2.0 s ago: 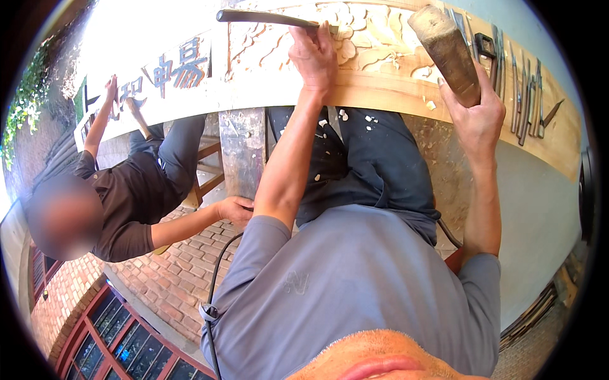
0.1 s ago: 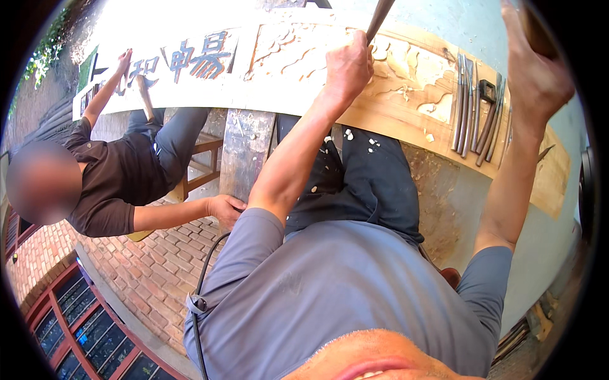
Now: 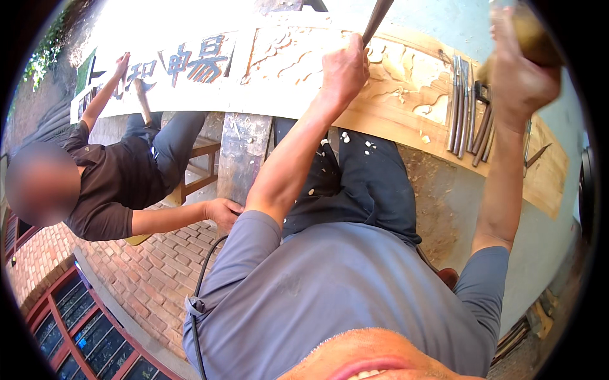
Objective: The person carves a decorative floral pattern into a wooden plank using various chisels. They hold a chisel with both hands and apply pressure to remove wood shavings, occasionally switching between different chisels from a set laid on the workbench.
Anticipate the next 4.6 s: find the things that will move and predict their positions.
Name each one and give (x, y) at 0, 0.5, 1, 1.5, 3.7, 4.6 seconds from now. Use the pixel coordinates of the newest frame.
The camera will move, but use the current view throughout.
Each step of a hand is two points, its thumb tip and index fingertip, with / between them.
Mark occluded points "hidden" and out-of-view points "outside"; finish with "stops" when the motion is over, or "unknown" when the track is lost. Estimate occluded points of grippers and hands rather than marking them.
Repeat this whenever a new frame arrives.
long chisel with dark wooden handle: (371, 28) (366, 29) (346, 39) (304, 35) (367, 31) (297, 37)
wooden club mallet: (529, 43) (433, 12) (487, 58) (472, 98) (509, 43) (411, 125)
left hand: (364, 53)/(356, 47) (361, 53)/(352, 49) (354, 57)/(345, 51) (345, 45)/(334, 42) (365, 46)/(357, 42) (337, 51)/(330, 51)
right hand: (474, 17)/(484, 5) (459, 18)/outside (467, 55)/(487, 39) (449, 108)/(464, 97) outside (397, 138)/(405, 125)

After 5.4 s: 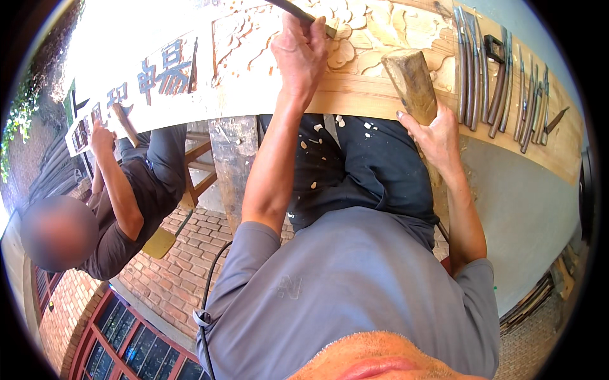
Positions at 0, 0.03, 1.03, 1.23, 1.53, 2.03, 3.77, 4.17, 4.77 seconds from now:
long chisel with dark wooden handle: (297, 12) (295, 11) (292, 13) (302, 13) (328, 6) outside outside (248, 26) (290, 122)
wooden club mallet: (415, 95) (415, 95) (415, 95) (414, 93) (518, 36) hidden (559, 91) hidden (554, 157)
left hand: (319, 21)/(306, 20) (318, 21)/(306, 21) (315, 19)/(307, 17) (323, 21)/(311, 20) (335, 24)/(323, 27) (339, 25)/(328, 26) (337, 17)/(327, 19) (306, 36)/(297, 28) (337, 116)/(332, 118)
right hand: (402, 114)/(409, 95) (402, 115)/(409, 95) (402, 113)/(409, 94) (401, 111)/(408, 92) (466, 22)/(483, 5) unknown

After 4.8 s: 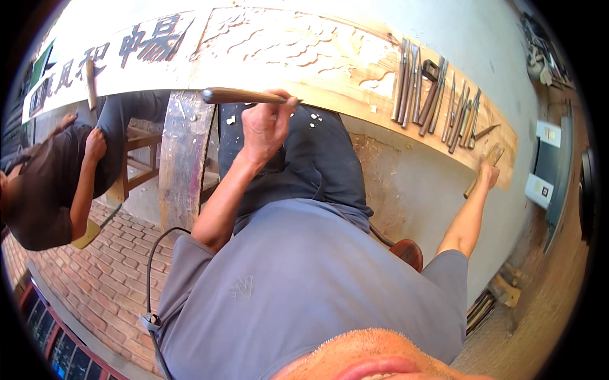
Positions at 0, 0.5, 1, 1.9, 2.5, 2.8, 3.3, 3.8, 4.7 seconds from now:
long chisel with dark wooden handle: (253, 97) (257, 134) (261, 142) (327, 148) (374, 125) (427, 106) (451, 97) (448, 80) (398, 79)
wooden club mallet: (486, 168) (486, 156) (487, 149) (488, 156) stops
left hand: (294, 99)/(289, 100) (292, 139)/(289, 137) (296, 147)/(292, 146) (302, 135)/(314, 125) (311, 166)/(308, 160) (328, 181)/(309, 180) (328, 173)/(309, 175) (327, 171)/(307, 170) (270, 77)/(245, 82)
right hand: (482, 155)/(491, 166) (485, 136)/(490, 144) (475, 140)/(480, 144) (387, 144)/(378, 147) (371, 150)/(368, 146) (425, 136)/(429, 121) (458, 113)/(461, 111) (442, 100)/(433, 109) (373, 89)/(367, 97)

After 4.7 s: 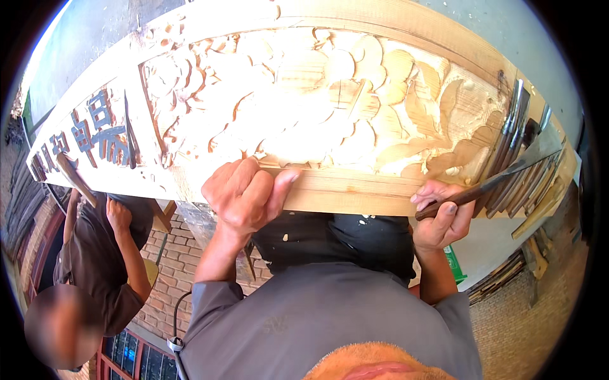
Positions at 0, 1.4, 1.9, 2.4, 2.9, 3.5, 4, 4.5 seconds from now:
long chisel with dark wooden handle: (490, 184) (532, 185) (548, 178) (550, 198) (529, 193) (546, 231) (535, 286) (552, 286)
left hand: (294, 165)/(259, 193) (368, 114)/(350, 93) (368, 116)/(355, 102) (481, 210)/(513, 173) (479, 209)/(510, 169) (494, 210)/(518, 183) (424, 259)/(433, 243) (448, 231)/(463, 217)
right hand: (452, 205)/(439, 188) (526, 215)/(527, 211) (548, 204)/(553, 208) (538, 222)/(538, 217) (518, 218)/(521, 213) (531, 250)/(549, 220) (533, 305)/(546, 276) (548, 303)/(556, 282)

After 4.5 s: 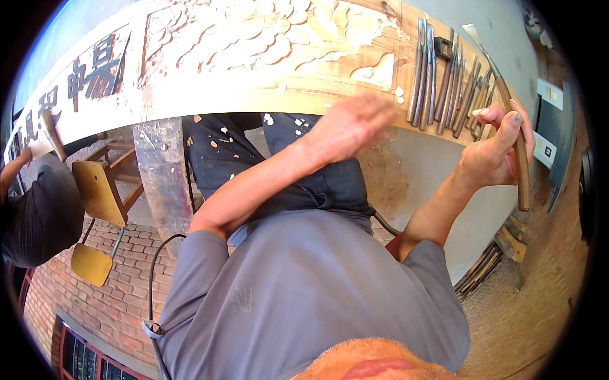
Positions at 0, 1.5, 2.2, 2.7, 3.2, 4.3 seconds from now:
long chisel with dark wooden handle: (506, 100) outside outside (344, 5) (232, 194) (334, 140)
left hand: (387, 137)/(394, 115) (402, 30)/outside (396, 20)/outside (342, 15)/outside (232, 206)/(220, 195) (326, 151)/(316, 139)
right hand: (515, 110)/(511, 101) outside outside outside outside/(400, 366) (240, 365)/(206, 357)

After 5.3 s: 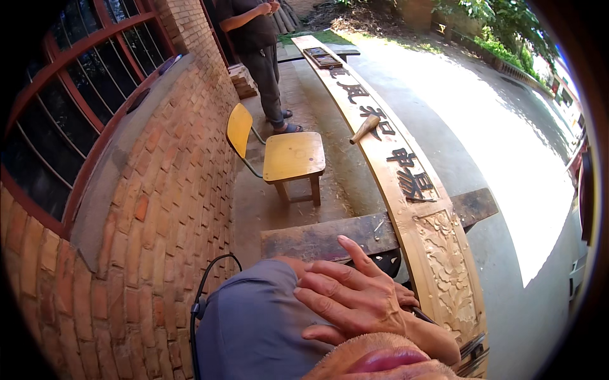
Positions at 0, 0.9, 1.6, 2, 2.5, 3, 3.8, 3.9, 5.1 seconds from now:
long chisel with dark wooden handle: (421, 314) (414, 301) (462, 303) (486, 301) (481, 300) (480, 301) (478, 300) (478, 300) (485, 298)
left hand: (415, 314)/(419, 305) (407, 303)/(410, 296) (458, 303)/(456, 296) (486, 302)/(484, 296) (479, 302)/(478, 297) (480, 299)/(478, 295) stops
right hand: (301, 330)/(305, 291) (444, 318)/(433, 304) (487, 325)/(474, 307) (514, 322)/(502, 305) (512, 319)/(497, 305) (511, 322)/(496, 307) (513, 318)/(496, 307) (513, 317)/(496, 306) (520, 313)/(503, 302)

